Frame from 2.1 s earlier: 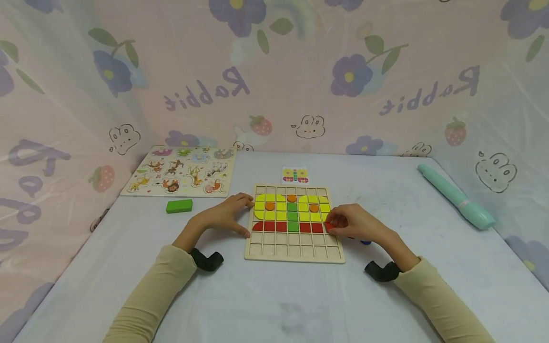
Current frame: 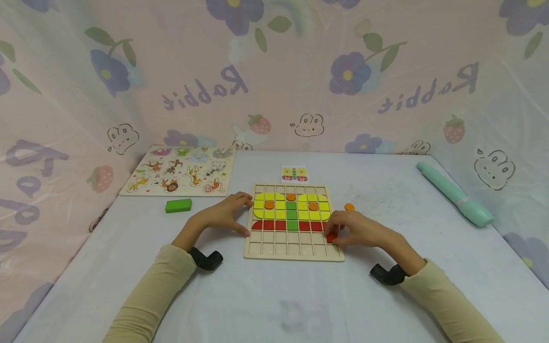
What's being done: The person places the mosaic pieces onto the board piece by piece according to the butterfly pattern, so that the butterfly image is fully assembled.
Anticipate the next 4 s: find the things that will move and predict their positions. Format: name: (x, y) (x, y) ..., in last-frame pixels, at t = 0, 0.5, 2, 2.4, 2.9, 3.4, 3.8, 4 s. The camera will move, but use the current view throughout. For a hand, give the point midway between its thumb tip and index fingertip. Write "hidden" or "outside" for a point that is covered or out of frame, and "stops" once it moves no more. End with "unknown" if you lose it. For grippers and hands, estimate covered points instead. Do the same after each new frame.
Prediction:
orange round tile: hidden hidden (357, 214) (353, 214) (320, 234) stops
right hand: (332, 240) (334, 239) (361, 217) (355, 218) (322, 236) (320, 240) (329, 232) (349, 224)

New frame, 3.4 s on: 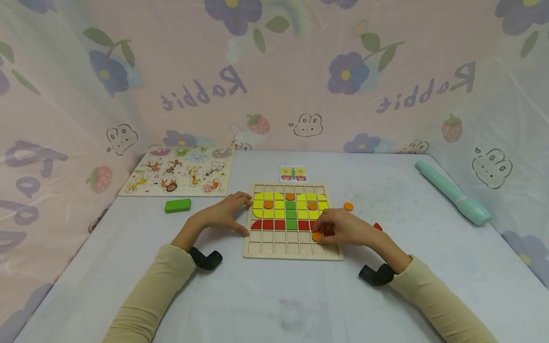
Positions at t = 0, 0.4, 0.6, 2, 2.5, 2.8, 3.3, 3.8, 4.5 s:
red quarter-circle tile: (378, 227) hidden hidden (376, 229) (375, 231) (376, 230) (336, 220) (305, 233) (306, 234)
right hand: (319, 239) (328, 231) (348, 223) (380, 231) (380, 232) (382, 232) (341, 226) (309, 237) (306, 238)

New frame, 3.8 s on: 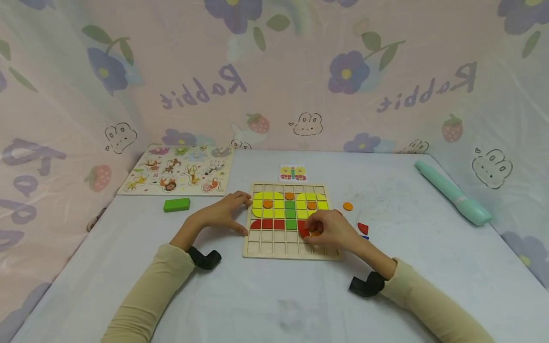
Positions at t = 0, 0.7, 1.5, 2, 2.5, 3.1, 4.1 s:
blue semicircle tile: (365, 237) (365, 237) (365, 237) (361, 237) (362, 238) (304, 233) (291, 233)
right hand: (309, 237) (306, 238) (346, 206) (364, 235) (367, 240) (308, 236) (293, 237)

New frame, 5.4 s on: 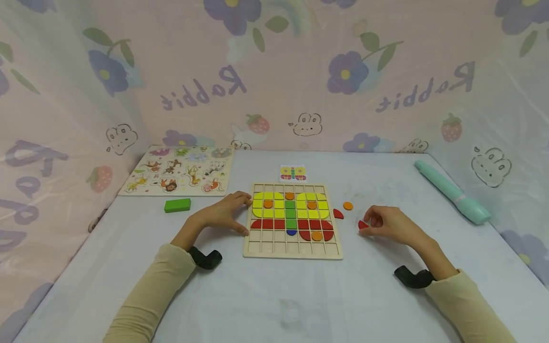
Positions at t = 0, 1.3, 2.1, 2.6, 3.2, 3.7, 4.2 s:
red quarter-circle tile: (364, 225) (312, 222) (280, 235) stops
right hand: (367, 229) (310, 228) (280, 237) (280, 235) (338, 204) (349, 208) (339, 204)

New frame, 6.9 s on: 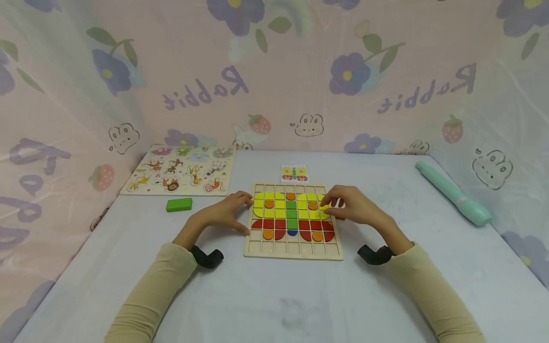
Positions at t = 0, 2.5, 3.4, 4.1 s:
red quarter-circle tile: hidden (344, 208) (259, 226) hidden
right hand: (325, 210) (344, 213) (259, 232) unknown

